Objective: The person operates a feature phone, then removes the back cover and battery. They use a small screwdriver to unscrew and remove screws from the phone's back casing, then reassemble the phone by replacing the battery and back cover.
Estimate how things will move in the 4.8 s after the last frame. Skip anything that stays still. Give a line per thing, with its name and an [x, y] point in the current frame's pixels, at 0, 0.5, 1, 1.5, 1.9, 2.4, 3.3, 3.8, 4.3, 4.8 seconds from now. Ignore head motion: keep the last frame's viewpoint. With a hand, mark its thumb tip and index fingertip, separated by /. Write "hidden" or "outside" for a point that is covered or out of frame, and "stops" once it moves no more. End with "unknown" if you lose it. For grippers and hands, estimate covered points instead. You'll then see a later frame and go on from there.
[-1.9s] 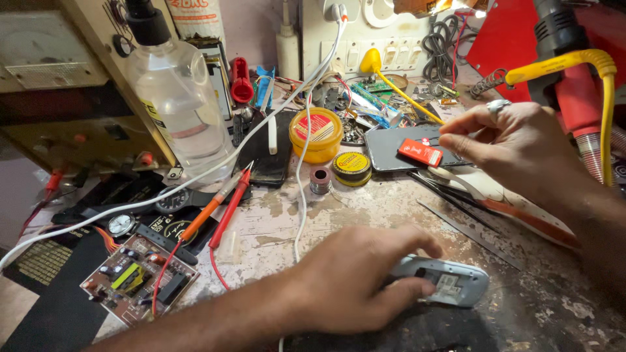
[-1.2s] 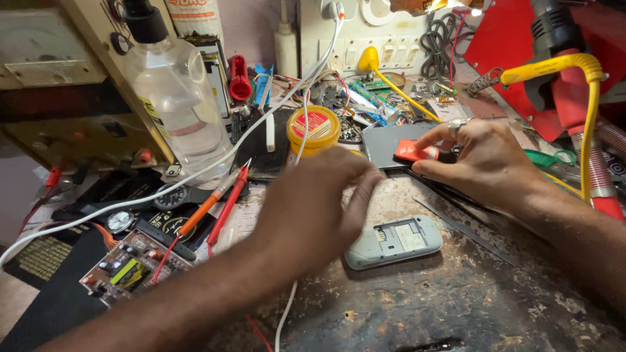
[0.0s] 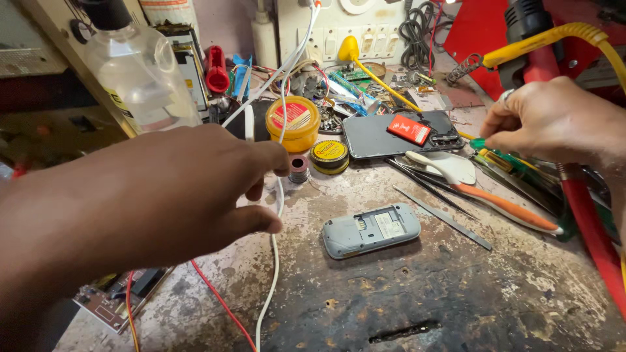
grey feature phone: [371, 231] [371, 231] [371, 231] [371, 231] [374, 223] [363, 241] [357, 246] [364, 242] [351, 248] [351, 248]
small green screwdriver: hidden hidden hidden [467, 137] [460, 80] [432, 142] [451, 150] [462, 154] [459, 162] [452, 166]
white phone back cover: [451, 167] [451, 167] [451, 167] [451, 167] [451, 167] [440, 155] [445, 161] [430, 161] [428, 170] [424, 170]
orange and white toothbrush: [484, 197] [484, 197] [484, 197] [484, 197] [484, 197] [484, 197] [522, 200] [559, 248] stops
black tweezers: [430, 186] [430, 186] [430, 186] [430, 186] [430, 186] [430, 186] [430, 186] [430, 186] [430, 186] [406, 183]
left hand: [281, 223]/[283, 169] [240, 190]/[237, 169] [211, 178]/[221, 175] [254, 177]/[254, 177] [358, 262]/[344, 217] [329, 266]/[319, 235] [361, 223]/[339, 205] [358, 281]/[352, 229] [389, 237]/[363, 165] [399, 204]/[382, 159]
right hand: [492, 144]/[489, 129] [478, 158]/[476, 146] [476, 155]/[474, 137] [476, 146]/[471, 127] [460, 94]/[446, 81] [413, 175]/[419, 151] [458, 153]/[461, 132] [456, 169]/[472, 165] [459, 179]/[474, 178] [448, 187]/[462, 182]

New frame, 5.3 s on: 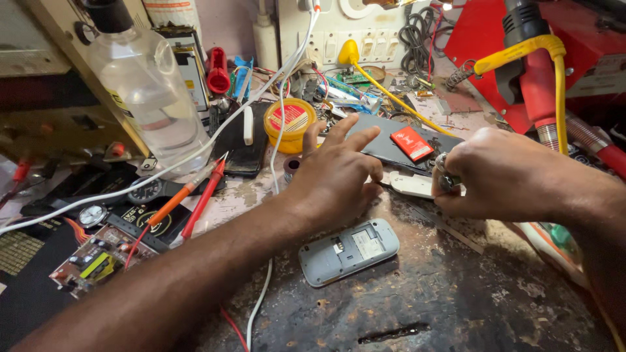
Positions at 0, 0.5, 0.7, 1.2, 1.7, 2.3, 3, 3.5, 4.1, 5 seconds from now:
grey feature phone: [348, 252] [348, 252] [348, 252] [348, 252] [348, 252] [355, 251] [362, 272] [353, 264] [357, 262] [359, 262]
small green screwdriver: [447, 183] [442, 201] [448, 201] [451, 193] [444, 201] [393, 213] [432, 130] [383, 122] [385, 145] [371, 156]
white phone back cover: [417, 186] [406, 202] [411, 200] [415, 196] [403, 195] [357, 193] [355, 204] stops
red phone battery: [412, 143] [406, 152] [412, 152] [424, 149] [425, 147] [418, 142] stops
dark grey smartphone: [397, 142] [394, 150] [399, 147] [414, 146] [415, 149] [371, 139] stops
black tweezers: [383, 185] [400, 178] [405, 176] [415, 174] [413, 172] [409, 176] [399, 184] [399, 184] hidden hidden
left hand: [374, 196]/[375, 185] [373, 180]/[372, 177] [379, 179]/[378, 175] [394, 180]/[389, 173] [402, 177]/[394, 166] [366, 299]/[332, 252] [351, 305]/[336, 268] [343, 294]/[333, 257] [353, 301]/[340, 252] [338, 222]/[332, 169]
right hand: [442, 202]/[446, 201] [433, 222]/[440, 206] [438, 218]/[448, 204] [439, 218]/[443, 204] [436, 221]/[432, 211] [373, 213]/[372, 204] [415, 146]/[389, 129] [378, 133]/[359, 125] [386, 141]/[400, 89] [360, 177]/[391, 119]

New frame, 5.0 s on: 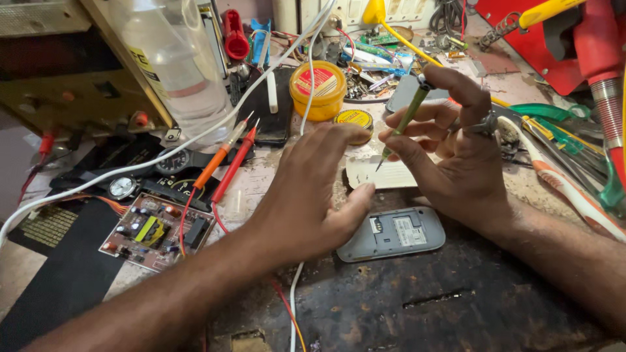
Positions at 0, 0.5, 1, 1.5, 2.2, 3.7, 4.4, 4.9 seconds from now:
grey feature phone: [390, 234] [390, 234] [390, 234] [390, 234] [390, 234] [390, 234] [412, 211] [412, 218]
small green screwdriver: [404, 121] [411, 117] [400, 132] [403, 127] [409, 125] [424, 111] [469, 103] [452, 132]
left hand: [368, 192]/[363, 136] [349, 188]/[367, 140] [349, 188]/[370, 156] [363, 185]/[368, 158] [372, 191]/[360, 178] [365, 217]/[314, 207] [396, 214]/[396, 183] [387, 202]/[393, 196]
right hand: [390, 145]/[430, 78] [401, 137]/[442, 71] [391, 154]/[429, 92] [393, 146]/[434, 84] [396, 148]/[452, 76] [411, 141]/[454, 56] [443, 135]/[453, 97] [419, 155]/[421, 131]

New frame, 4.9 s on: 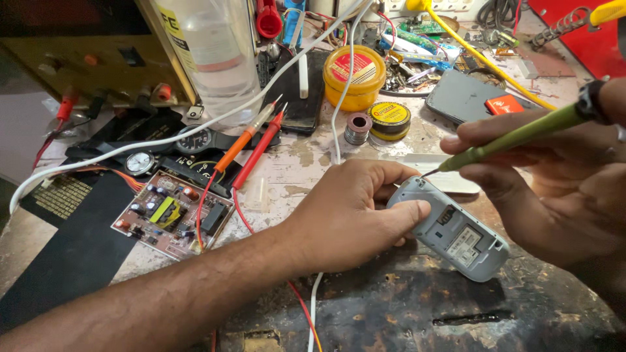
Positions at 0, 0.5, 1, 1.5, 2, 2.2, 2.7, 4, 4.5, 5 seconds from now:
small green screwdriver: [514, 138] [505, 140] [505, 143] [496, 144] [479, 151] [477, 161] [467, 157] [461, 154] [454, 161] [452, 156]
right hand: [470, 161]/[475, 133] [464, 164]/[465, 135] [465, 166]/[464, 134] [463, 172]/[465, 139] [477, 160]/[497, 120] [478, 165]/[529, 114] [474, 169]/[518, 123] [448, 173]/[524, 118] [444, 180]/[511, 125] [438, 177]/[510, 117]

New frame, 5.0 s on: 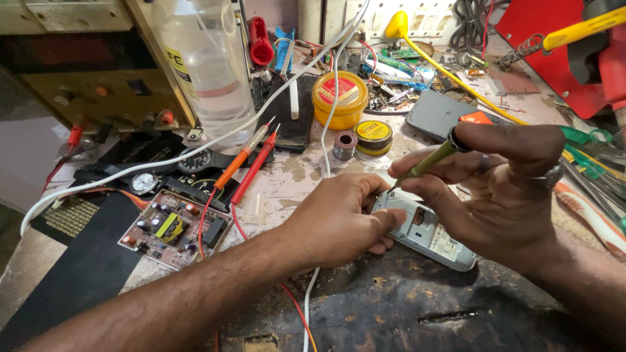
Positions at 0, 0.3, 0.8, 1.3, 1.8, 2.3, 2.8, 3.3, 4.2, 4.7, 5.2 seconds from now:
small green screwdriver: [425, 164] [430, 162] [426, 162] [430, 158] [431, 164] [426, 171] [428, 165] [432, 165] [429, 166] [428, 162] [469, 131]
right hand: [417, 184]/[469, 129] [422, 184]/[477, 131] [417, 184]/[472, 126] [430, 173]/[481, 126] [436, 175]/[483, 135] [431, 183]/[478, 144] [417, 190]/[471, 128] [418, 186]/[484, 128] [412, 189]/[474, 130] [413, 185]/[472, 130] [435, 159]/[506, 89]

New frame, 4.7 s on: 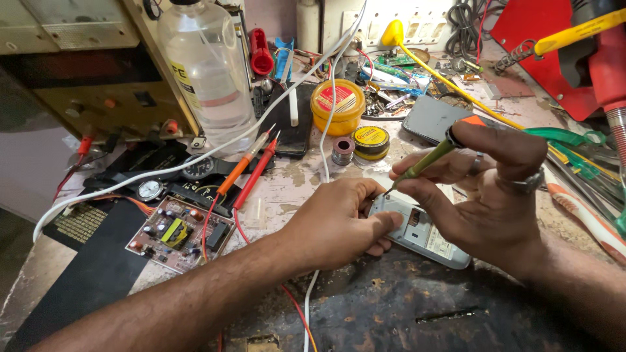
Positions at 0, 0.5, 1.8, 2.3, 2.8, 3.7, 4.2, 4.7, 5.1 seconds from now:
grey feature phone: [420, 230] [425, 229] [360, 223] [379, 238] [378, 237] [372, 226] [370, 234] stops
small green screwdriver: [424, 163] [461, 134] [428, 130] [419, 139] [410, 144] [433, 131] [436, 136] [432, 142] [432, 145]
left hand: [401, 218]/[395, 213] [403, 217]/[402, 209] [398, 240]/[361, 184] [408, 270]/[393, 210] [410, 276]/[382, 218] [398, 229]/[374, 202] [395, 208]/[384, 195] [394, 207]/[382, 204] [394, 207]/[382, 204]
right hand: [410, 186]/[463, 132] [430, 161]/[493, 94] [418, 147]/[447, 91] [412, 160]/[447, 104] [404, 164]/[433, 115] [422, 154]/[469, 88] [421, 163]/[476, 83] [419, 172]/[473, 94] [420, 172]/[477, 96]

